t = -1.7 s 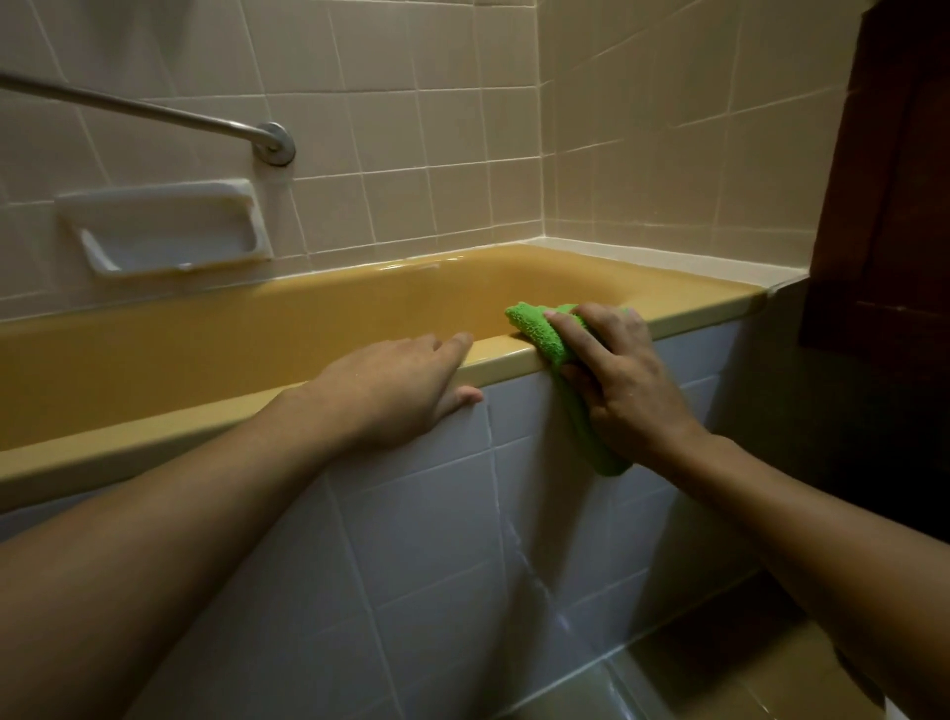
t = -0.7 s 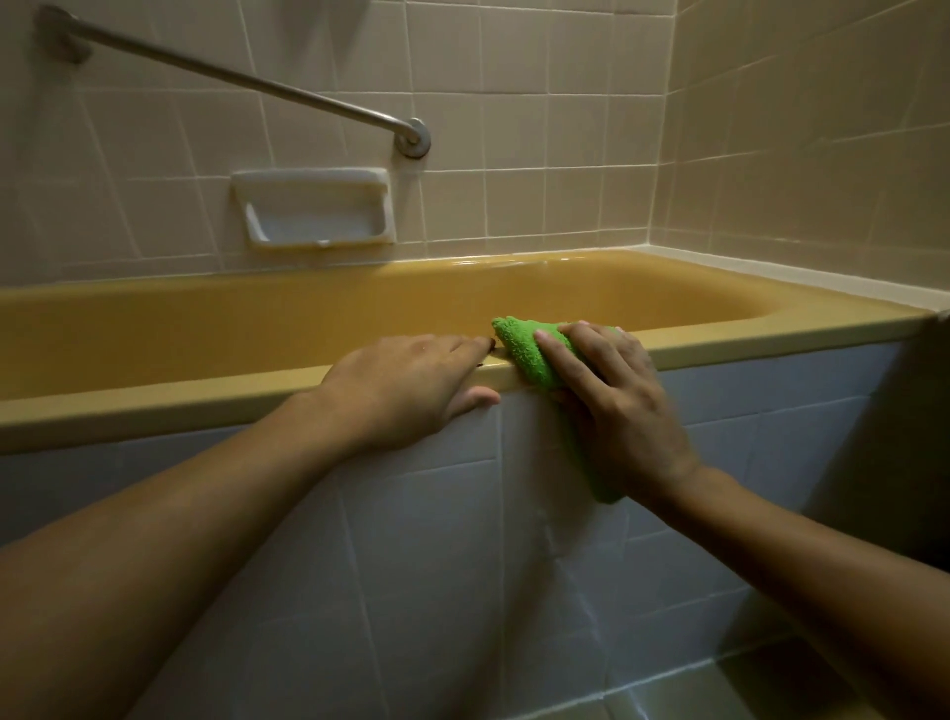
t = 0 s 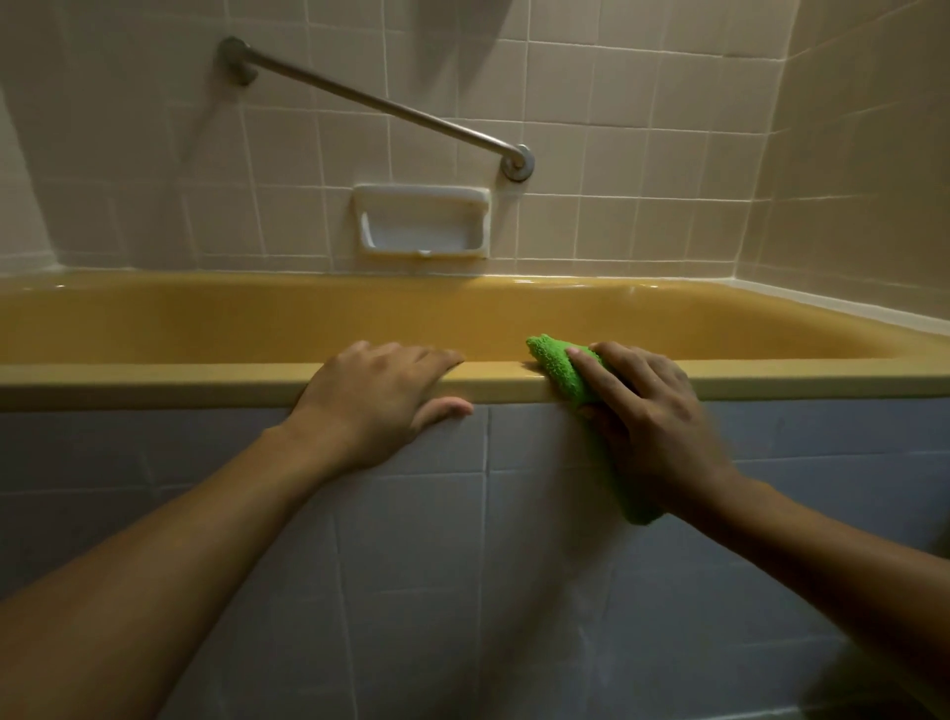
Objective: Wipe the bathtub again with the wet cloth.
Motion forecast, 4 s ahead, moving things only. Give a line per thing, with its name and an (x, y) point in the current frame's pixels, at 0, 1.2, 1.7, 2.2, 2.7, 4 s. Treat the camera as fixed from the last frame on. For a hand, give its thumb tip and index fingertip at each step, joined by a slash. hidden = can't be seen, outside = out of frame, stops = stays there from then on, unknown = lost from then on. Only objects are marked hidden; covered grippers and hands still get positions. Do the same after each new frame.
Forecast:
green cloth: (567, 374) (296, 382) (124, 394) outside outside outside
left hand: (468, 399)/(457, 356) (182, 405)/(198, 361) (29, 411)/(20, 374) outside outside outside
right hand: (590, 398)/(582, 343) (314, 409)/(309, 349) (138, 412)/(127, 351) outside outside outside

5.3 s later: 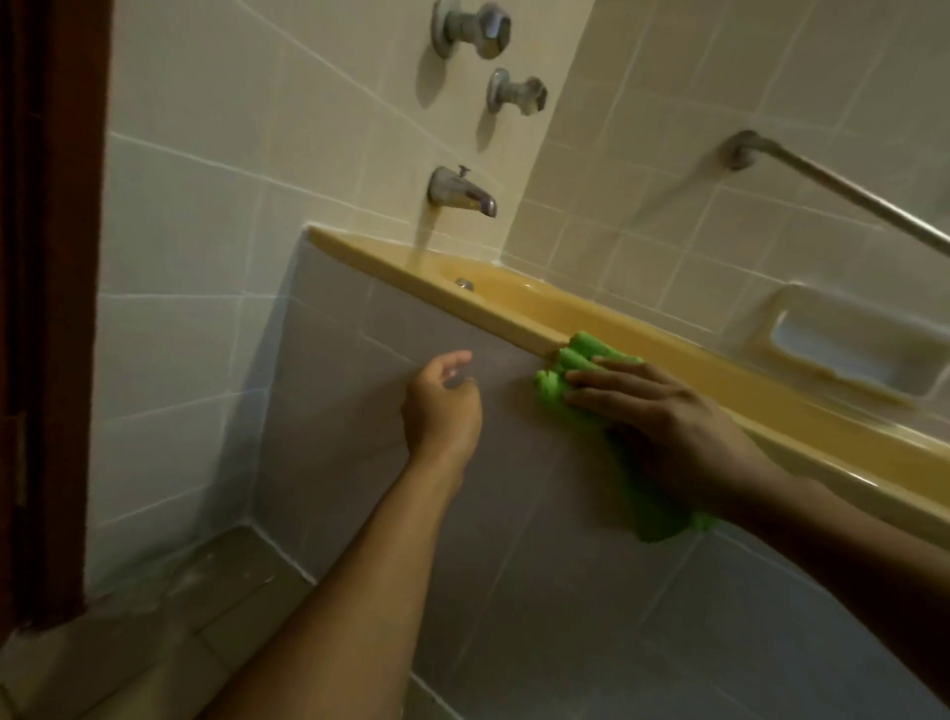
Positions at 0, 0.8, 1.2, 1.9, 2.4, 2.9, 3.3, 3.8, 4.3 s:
green cloth: (601, 408) (833, 461) outside outside outside hidden hidden hidden hidden
left hand: (464, 385)/(473, 354) (779, 436)/(799, 425) (944, 369)/(928, 364) outside outside unknown
right hand: (607, 419)/(568, 387) (878, 400)/(871, 393) outside outside outside unknown

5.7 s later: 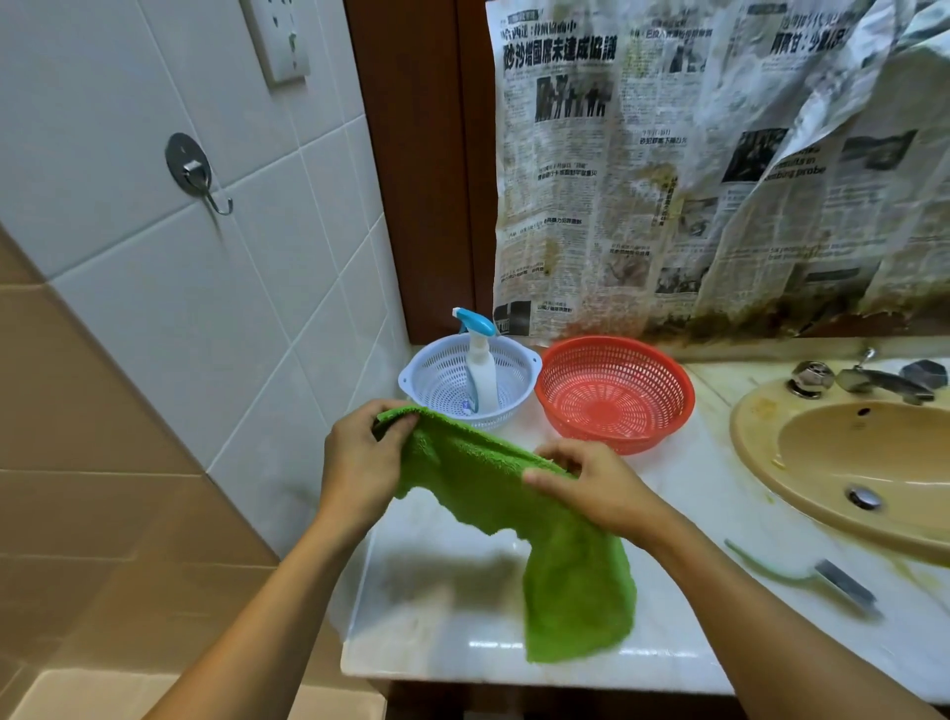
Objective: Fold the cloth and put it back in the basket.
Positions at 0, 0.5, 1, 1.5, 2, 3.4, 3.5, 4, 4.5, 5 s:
green cloth: (520, 512) (516, 479) (563, 536) (567, 558) (580, 563) (530, 567) (532, 570) (513, 564) (475, 555) (468, 561)
left hand: (408, 415)/(421, 412) (404, 366)/(415, 362) (434, 569)/(444, 551) (465, 590)/(475, 568) (624, 507)/(614, 522) (562, 511)/(550, 508) (591, 508)/(557, 509) (542, 486)/(538, 492) (431, 527)/(425, 536) (437, 619)/(442, 611)
right hand: (520, 476)/(529, 475) (602, 479)/(614, 486) (664, 576)/(651, 565) (706, 598)/(715, 583) (688, 571)/(686, 552) (600, 592)/(606, 572) (610, 593)/(626, 578) (564, 586)/(561, 561) (457, 630)/(444, 599) (530, 661)/(504, 623)

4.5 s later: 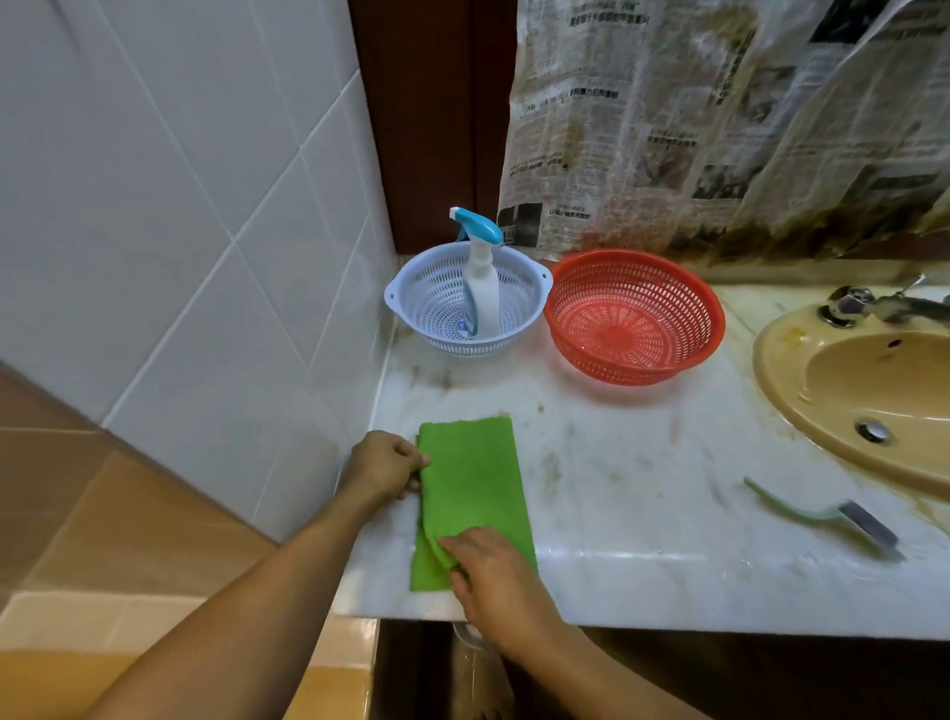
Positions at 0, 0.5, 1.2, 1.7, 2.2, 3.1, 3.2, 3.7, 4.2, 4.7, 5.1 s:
green cloth: (475, 493) (468, 500) (484, 546) (480, 513) (481, 514) (487, 528) (488, 529) (479, 520) (483, 466) (476, 349) (438, 310)
left hand: (425, 461)/(419, 471) (435, 561)/(440, 552) (439, 592)/(446, 575) (429, 475)/(429, 472) (440, 491)/(428, 464) (449, 530)/(417, 543) (447, 524)/(423, 534) (437, 501)/(424, 501) (458, 485)/(456, 465) (460, 357)/(448, 339) (419, 297)/(409, 276)
right hand: (457, 573)/(441, 540) (535, 603)/(507, 565) (550, 599)/(538, 589) (529, 475)/(526, 474) (513, 486)/(513, 463) (514, 513)/(524, 487) (505, 521)/(519, 482) (499, 532)/(516, 517) (516, 465)/(513, 446) (507, 359)/(503, 341) (500, 296)/(509, 287)

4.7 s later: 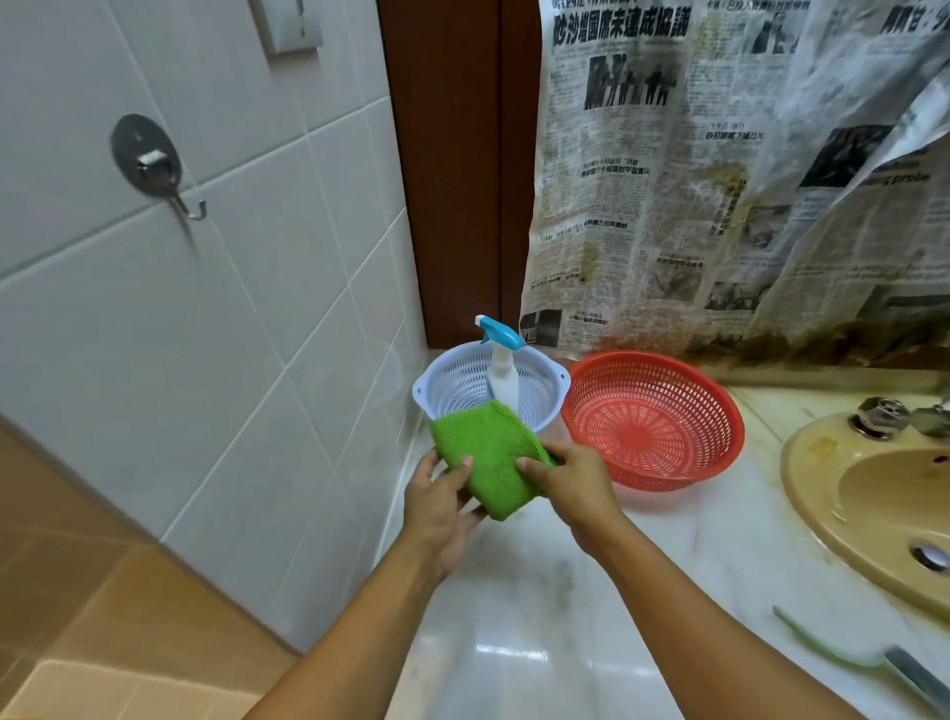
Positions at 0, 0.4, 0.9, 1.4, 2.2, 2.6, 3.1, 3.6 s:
green cloth: (490, 454) (458, 412) (459, 392) (462, 398) (464, 397) (467, 402) (468, 411) (471, 413)
left hand: (474, 462)/(464, 442) (442, 400)/(433, 380) (446, 376)/(443, 361) (457, 379)/(452, 366) (455, 384)/(446, 369) (456, 389)/(445, 370) (459, 398)/(457, 381) (450, 400)/(444, 385)
right hand: (518, 466)/(515, 449) (516, 401)/(526, 392) (490, 381)/(506, 375) (512, 390)/(516, 390) (483, 415)/(495, 416) (498, 423)/(486, 413) (486, 430)/(493, 427) (505, 416)/(499, 417)

